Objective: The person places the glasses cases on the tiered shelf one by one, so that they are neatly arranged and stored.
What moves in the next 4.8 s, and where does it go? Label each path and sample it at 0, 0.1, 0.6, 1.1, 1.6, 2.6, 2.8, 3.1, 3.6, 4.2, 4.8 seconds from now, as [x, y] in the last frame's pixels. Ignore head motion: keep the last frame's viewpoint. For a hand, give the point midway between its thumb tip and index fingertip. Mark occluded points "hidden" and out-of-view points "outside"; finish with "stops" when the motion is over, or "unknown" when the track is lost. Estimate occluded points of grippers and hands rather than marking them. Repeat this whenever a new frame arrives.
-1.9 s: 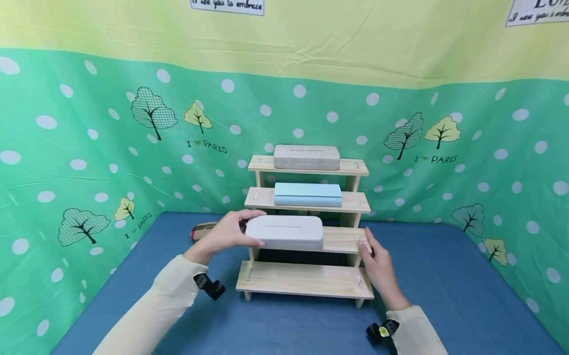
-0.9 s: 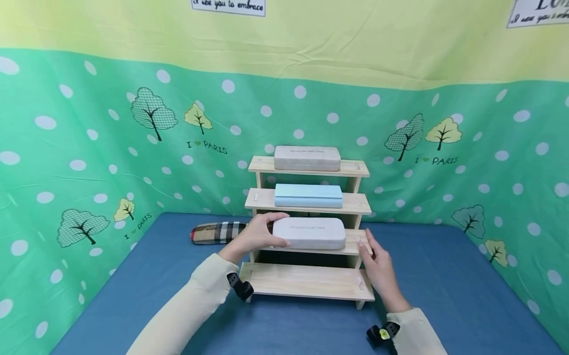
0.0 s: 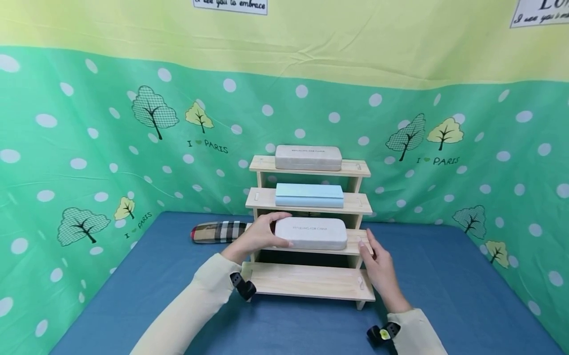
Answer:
left hand: [288, 231] [288, 231] [277, 229] [252, 228] [223, 226] [202, 221] [201, 221] [200, 221] [206, 225] [208, 228] [209, 232]

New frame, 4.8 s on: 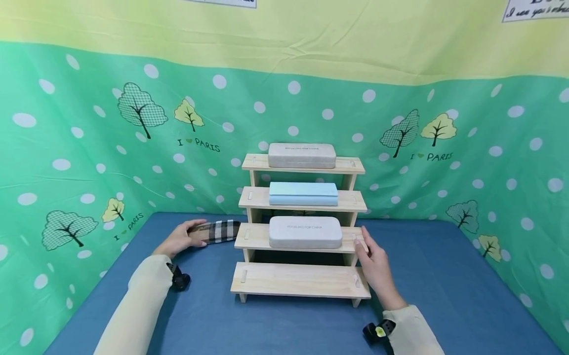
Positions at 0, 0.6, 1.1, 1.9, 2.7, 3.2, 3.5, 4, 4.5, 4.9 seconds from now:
plaid glasses case: [214, 232] [210, 236] [199, 233] [193, 234] [207, 232] [224, 238] [236, 246] [256, 256] [275, 273] [290, 276]
left hand: [202, 233] [196, 236] [185, 234] [178, 234] [191, 233] [209, 239] [221, 247] [241, 257] [261, 274] [276, 277]

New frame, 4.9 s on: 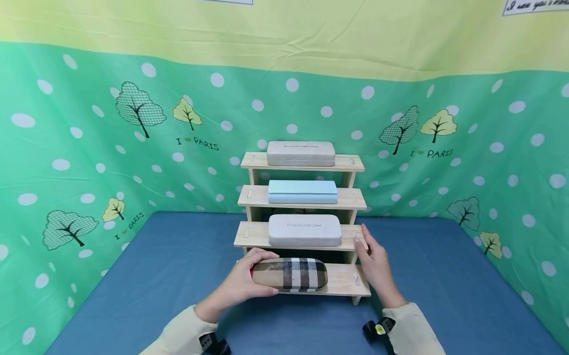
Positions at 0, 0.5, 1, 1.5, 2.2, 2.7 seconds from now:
plaid glasses case: [289, 274] [301, 275] stops
left hand: [275, 275] [288, 276] [294, 274] [294, 272] [291, 273] [275, 273]

